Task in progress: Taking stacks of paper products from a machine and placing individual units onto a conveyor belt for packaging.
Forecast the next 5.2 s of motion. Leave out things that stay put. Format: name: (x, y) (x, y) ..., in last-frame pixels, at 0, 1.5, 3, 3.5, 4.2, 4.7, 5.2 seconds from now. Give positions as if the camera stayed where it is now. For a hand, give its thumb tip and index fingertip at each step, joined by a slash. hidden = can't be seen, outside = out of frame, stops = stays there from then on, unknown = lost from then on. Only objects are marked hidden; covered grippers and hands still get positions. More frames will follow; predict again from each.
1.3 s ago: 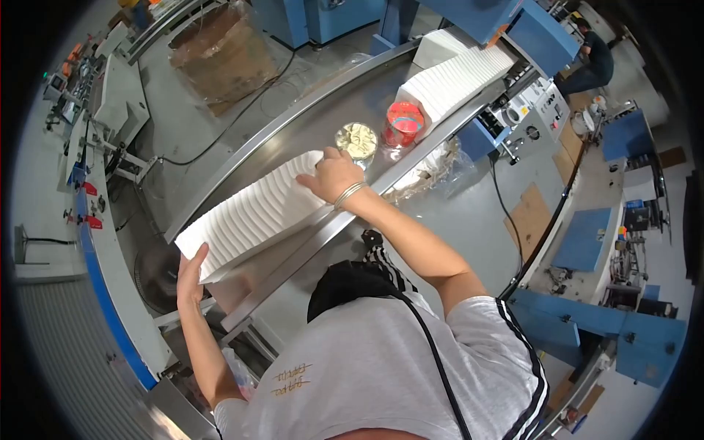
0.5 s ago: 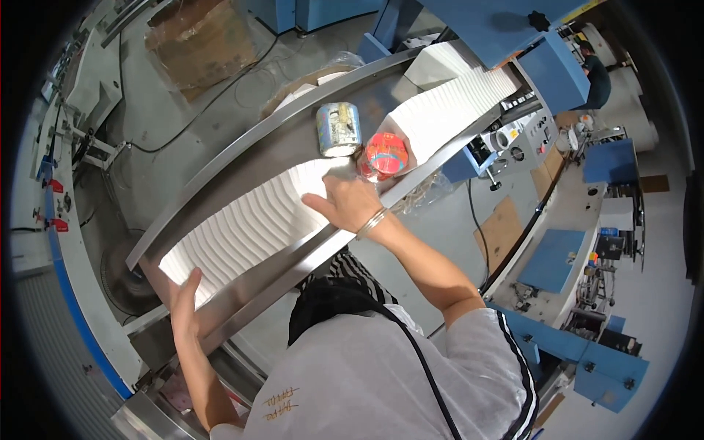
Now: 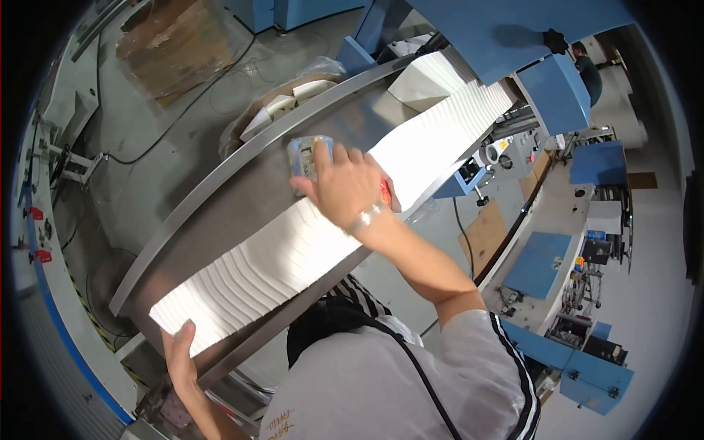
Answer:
long stack of white napkins: (255, 275) (258, 258) (216, 301) (211, 303) (147, 402) outside outside
pale yellow and blue can: (310, 161) (392, 84) (403, 100) stops
left hand: (190, 325)/(169, 303) (187, 320)/(169, 300) (177, 330)/(172, 303) (173, 334)/(162, 314) (165, 435)/(154, 424) outside outside
right hand: (295, 183)/(325, 152) (389, 94)/(396, 71) (256, 291)/(263, 236) (253, 299)/(269, 240) (138, 375)/(119, 350) (150, 431)/(145, 422) outside/(162, 430)

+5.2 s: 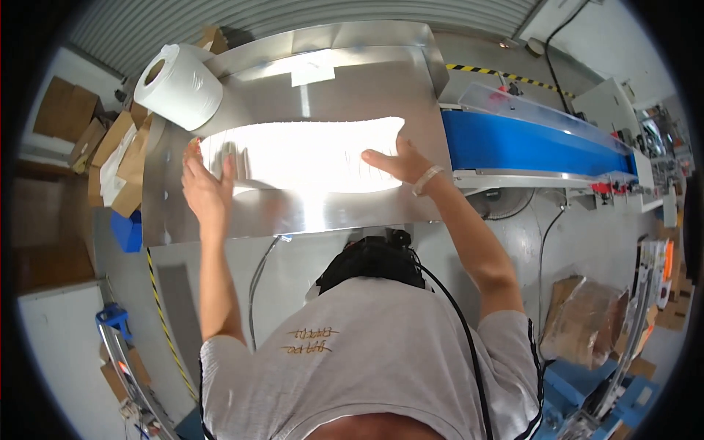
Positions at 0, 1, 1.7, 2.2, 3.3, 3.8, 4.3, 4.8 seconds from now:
long stack of white napkins: (303, 155) (313, 149) (318, 146) (319, 146) (291, 147) (277, 151) (271, 159) (298, 152)
small white napkin bundle: hidden (456, 104) (456, 126) (507, 135) (597, 146) hidden hidden hidden
small white napkin bundle: hidden hidden hidden hidden (466, 118) (420, 170) (404, 154) (490, 130)
left hand: (237, 168)/(212, 160) (397, 168)/(390, 139) (400, 167)/(395, 148) (380, 165)/(383, 142) (378, 164)/(376, 148) (380, 143)/(367, 136) (370, 158)/(356, 138) (350, 173)/(351, 148)
right hand: (364, 158)/(392, 139) (403, 140)/(394, 120) (423, 137)/(420, 130) (493, 129)/(505, 118) (396, 146)/(383, 125) (406, 126)/(401, 117) (417, 135)/(414, 130) (489, 128)/(501, 125)

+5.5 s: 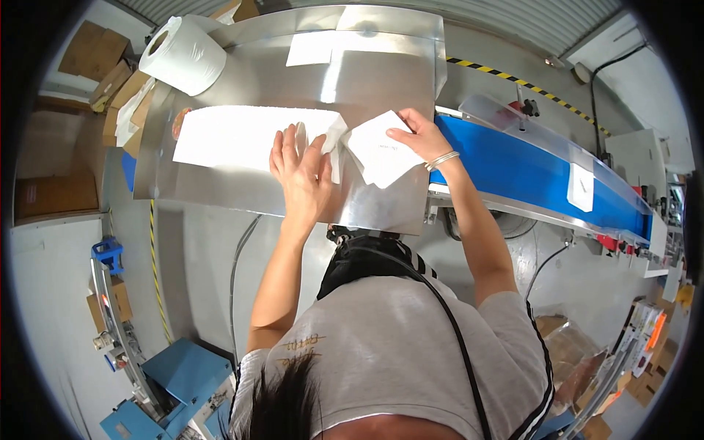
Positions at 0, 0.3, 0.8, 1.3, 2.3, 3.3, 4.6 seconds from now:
long stack of white napkins: (259, 137) (258, 136) (252, 139) (258, 138) (255, 137) (248, 135) (239, 135)
small white napkin bundle: (383, 148) (386, 167) (346, 141) (460, 149) (583, 190) (583, 190) hidden
small white napkin bundle: hidden hidden hidden hidden (481, 155) (593, 199) (593, 199)
small white napkin bundle: hidden hidden hidden hidden hidden (329, 136) (561, 176)
left hand: (324, 159)/(324, 138) (319, 161)/(327, 146) (337, 166)/(327, 146) (324, 164)/(322, 140) (312, 162)/(312, 141) (304, 163)/(310, 144) (287, 158)/(287, 136)
right hand: (388, 131)/(390, 121) (391, 152)/(385, 139) (353, 141)/(352, 123) (472, 138)/(478, 135) (491, 143)/(500, 147) (466, 136)/(485, 117) (465, 133)/(472, 136)

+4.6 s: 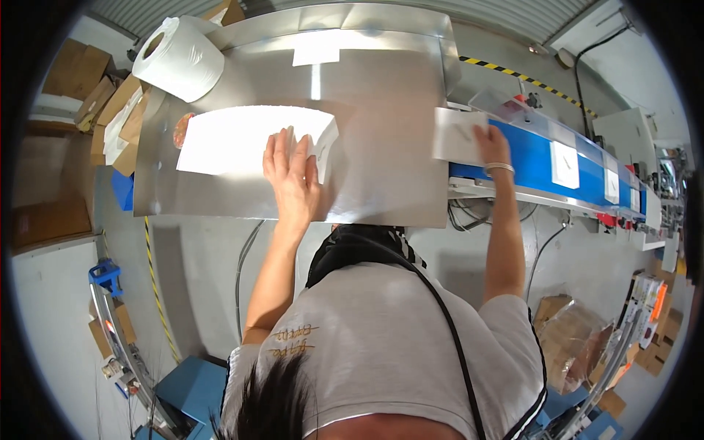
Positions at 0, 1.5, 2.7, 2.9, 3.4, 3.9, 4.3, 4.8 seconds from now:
long stack of white napkins: (255, 140) (243, 140) (233, 139) (231, 139) (228, 138) (231, 137) (226, 136) (224, 140)
small white napkin bundle: (460, 136) (605, 178) hidden hidden hidden hidden hidden hidden
small white napkin bundle: hidden (426, 133) (574, 163) (574, 163) (574, 163) (574, 163) hidden hidden
small white napkin bundle: hidden hidden (236, 133) (298, 127) (571, 159) stops
small white napkin bundle: hidden hidden hidden hidden (272, 130) (448, 131) (510, 143) (510, 143)
small white napkin bundle: hidden hidden hidden hidden hidden hidden (186, 129) (466, 131)
left hand: (308, 161)/(307, 139) (290, 159)/(287, 137) (287, 163)/(291, 144) (276, 155)/(266, 134) (277, 160)/(281, 142) (266, 154)/(266, 134) (275, 156)/(275, 138) (256, 155)/(254, 137)
right hand: (474, 128)/(479, 130) (454, 124)/(460, 127) (326, 142)/(321, 113) (359, 124)/(361, 122) (356, 127)/(358, 97) (465, 128)/(479, 128) (305, 137)/(297, 110) (483, 130)/(502, 123)

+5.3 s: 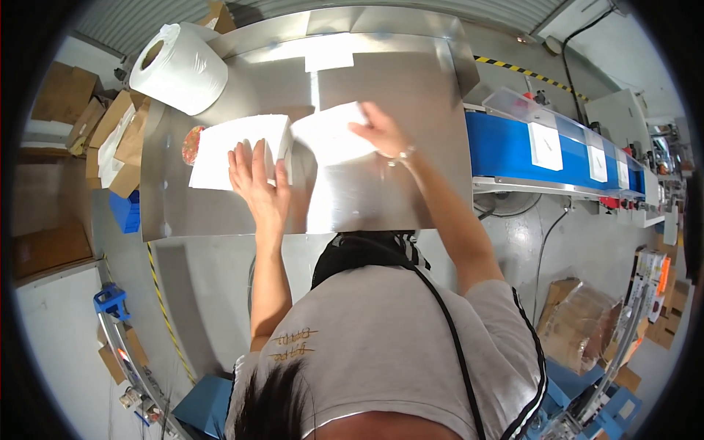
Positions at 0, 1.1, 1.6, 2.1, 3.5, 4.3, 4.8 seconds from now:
long stack of white napkins: (240, 152) (233, 157) (229, 151) (227, 157) (216, 153) (412, 164) (436, 157)
small white napkin bundle: (333, 134) (596, 166) (596, 166) (596, 166) hidden hidden hidden
small white napkin bundle: hidden (441, 131) (536, 146) (536, 146) (536, 146) hidden hidden
small white napkin bundle: hidden hidden (268, 146) (480, 130) (600, 173) (600, 173) hidden
small white napkin bundle: hidden hidden hidden hidden (218, 172) (527, 143) (640, 179)
left hand: (280, 164)/(263, 143) (260, 167)/(257, 146) (272, 168)/(274, 151) (251, 169)/(245, 148) (257, 166)/(245, 149) (374, 182)/(359, 148) (407, 192)/(423, 174)
right hand: (347, 127)/(350, 118) (457, 118)/(460, 119) (302, 144)/(291, 118) (497, 126)/(510, 120) (280, 146)/(270, 123) (526, 134)/(537, 128) (445, 184)/(447, 155)

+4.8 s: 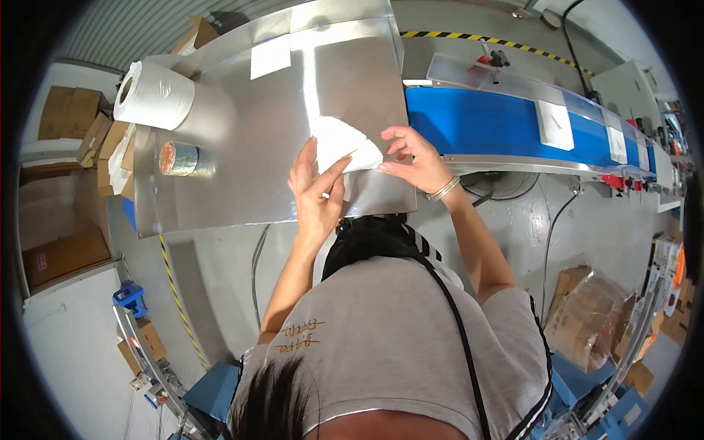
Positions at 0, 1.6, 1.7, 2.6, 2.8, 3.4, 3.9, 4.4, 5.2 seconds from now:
long stack of white napkins: (336, 143) (281, 133) (277, 134) (400, 118) (590, 163) (572, 140) (599, 247) (599, 247) hidden
small white napkin bundle: (364, 156) (604, 137) (604, 137) (604, 137) hidden hidden hidden hidden hidden
small white napkin bundle: hidden (339, 144) (339, 145) (522, 121) (617, 162) (617, 162) (617, 162) (617, 162) hidden
left hand: (337, 180)/(348, 161) (319, 169)/(328, 151) (320, 170)/(328, 151) (320, 164)/(336, 146) (386, 159)/(401, 147) (447, 138)/(452, 115) (431, 151)/(439, 142) (465, 235)/(477, 232) (445, 393)/(457, 392)
right hand: (383, 168)/(383, 137) (402, 145)/(404, 108) (390, 150)/(389, 113) (531, 111)/(541, 109) (504, 110)/(512, 98) (528, 115)/(531, 109) (486, 194)/(503, 192) (441, 286)/(455, 285) (361, 399)/(369, 397)

